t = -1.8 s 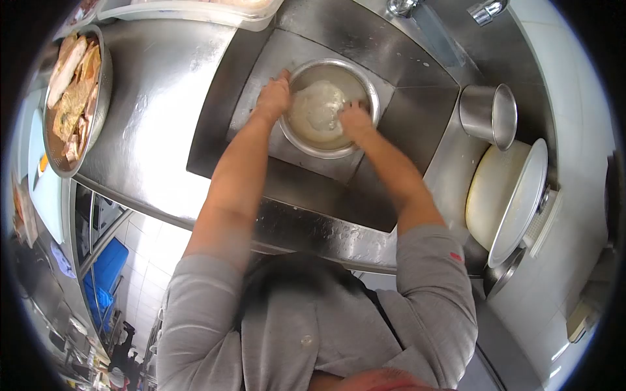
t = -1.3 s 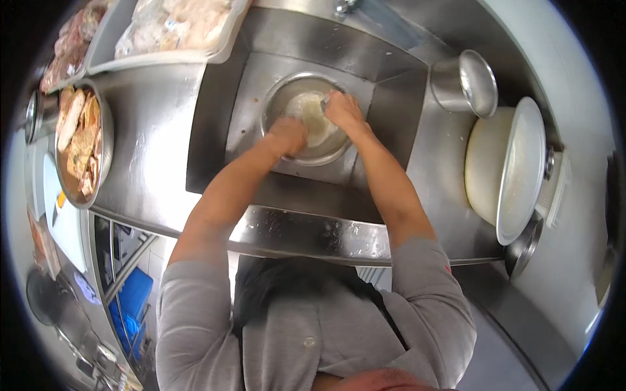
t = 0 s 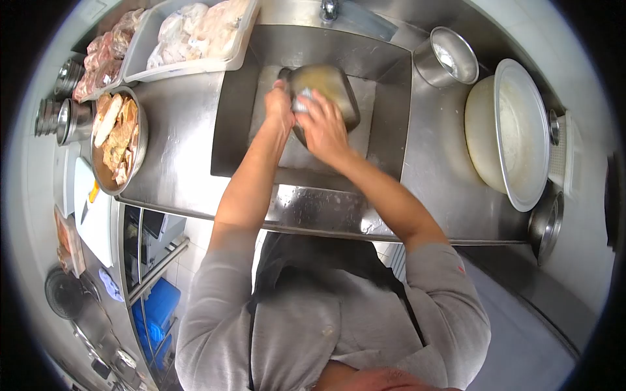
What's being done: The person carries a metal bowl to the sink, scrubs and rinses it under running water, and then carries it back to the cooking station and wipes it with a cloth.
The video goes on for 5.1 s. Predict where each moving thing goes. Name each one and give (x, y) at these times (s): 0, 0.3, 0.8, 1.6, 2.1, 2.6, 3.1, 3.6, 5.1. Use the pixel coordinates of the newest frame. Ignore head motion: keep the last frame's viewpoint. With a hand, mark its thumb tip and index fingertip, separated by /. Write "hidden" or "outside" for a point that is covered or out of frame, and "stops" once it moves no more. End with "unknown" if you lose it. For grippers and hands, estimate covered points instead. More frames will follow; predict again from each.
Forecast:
stainless steel bowl: (325, 101) (319, 94) (301, 101) (323, 113) (321, 104) (294, 117) (330, 103) (321, 107) (316, 124)
gray scouring pad: (303, 100) (317, 93) (339, 84) (324, 59) (308, 105) (311, 56) (446, 33) (445, 58) (445, 58)
left hand: (280, 82)/(291, 86) (270, 92)/(280, 95) (267, 82)/(275, 87) (295, 90)/(300, 99) (285, 80)/(297, 85) (260, 108)/(265, 106) (324, 74)/(320, 79) (292, 88)/(292, 102) (321, 69)/(303, 64)
right hand: (312, 120)/(305, 110) (368, 94)/(366, 89) (340, 82)/(343, 73) (324, 66)/(319, 63) (322, 98)/(310, 84) (297, 56)/(303, 59) (437, 30)/(448, 26) (307, 75)/(310, 69) (321, 102)/(324, 103)

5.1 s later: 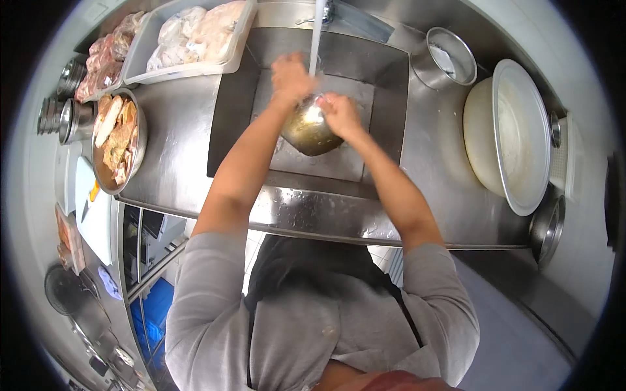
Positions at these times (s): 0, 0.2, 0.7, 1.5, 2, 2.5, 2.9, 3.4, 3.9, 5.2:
stainless steel bowl: (311, 127) (313, 109) (296, 106) (289, 107) (311, 101) (309, 106) (311, 108) (296, 120) (324, 118) (348, 98)
left hand: (316, 71)/(299, 67) (289, 82)/(284, 81) (315, 131)/(306, 130) (303, 113)/(299, 119) (270, 97)/(264, 100) (269, 114)/(266, 114) (311, 107)/(303, 110) (312, 127)/(305, 126) (292, 21)/(298, 23) (279, 145)/(264, 109)
right hand: (316, 105)/(319, 106) (303, 124)/(308, 125) (308, 60)/(297, 66) (296, 89)/(295, 87) (325, 137)/(325, 127) (313, 104)/(318, 105) (317, 89)/(313, 88) (297, 74)/(291, 80) (313, 125)/(324, 132) (425, 118)/(397, 103)

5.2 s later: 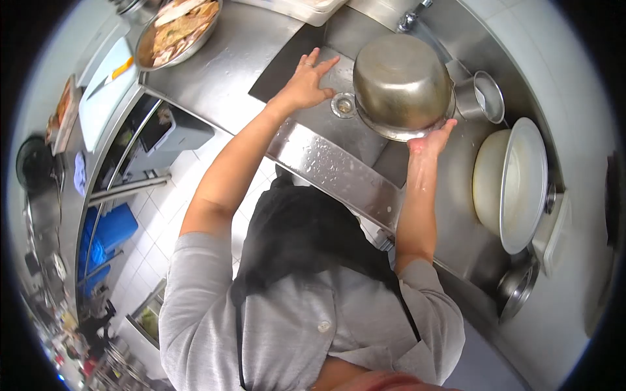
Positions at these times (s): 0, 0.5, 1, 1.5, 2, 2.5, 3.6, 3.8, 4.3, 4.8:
stainless steel bowl: (402, 86) (394, 90) (216, 148) (186, 315) (211, 385) outside outside outside outside outside
left hand: (334, 92)/(339, 58) (301, 141)/(281, 100) (232, 302)/(227, 296) (258, 349)/(258, 347) (284, 356)/(286, 357) (272, 373)/(278, 372) outside outside outside outside
right hand: (457, 124)/(437, 108) (445, 113)/(426, 100) (273, 138)/(260, 116) (159, 316)/(169, 304) (189, 383)/(197, 378) (175, 390)/(183, 388) outside/(152, 390) outside outside outside

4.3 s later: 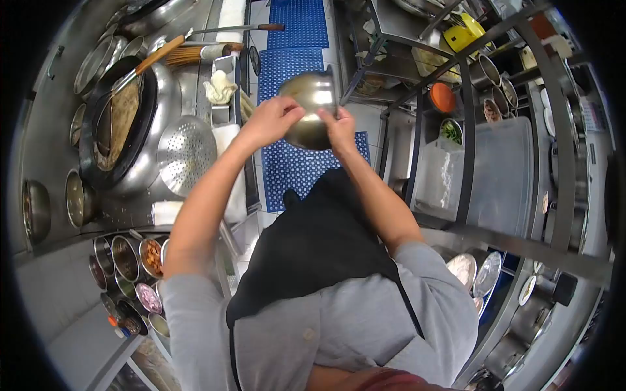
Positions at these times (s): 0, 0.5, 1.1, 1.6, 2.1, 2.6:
stainless steel bowl: (309, 109) (308, 61) (312, 52) (297, 68) (290, 68) (303, 54)
left hand: (303, 112)/(292, 115) (285, 55)/(276, 62) (286, 46)/(281, 58) (281, 68)/(274, 70) (277, 72)/(275, 72) (292, 51)/(289, 52)
right hand: (321, 111)/(320, 110) (310, 77)/(311, 75) (318, 62)/(318, 62) (339, 42)/(341, 44) (348, 50)/(349, 51) (358, 34)/(352, 37)

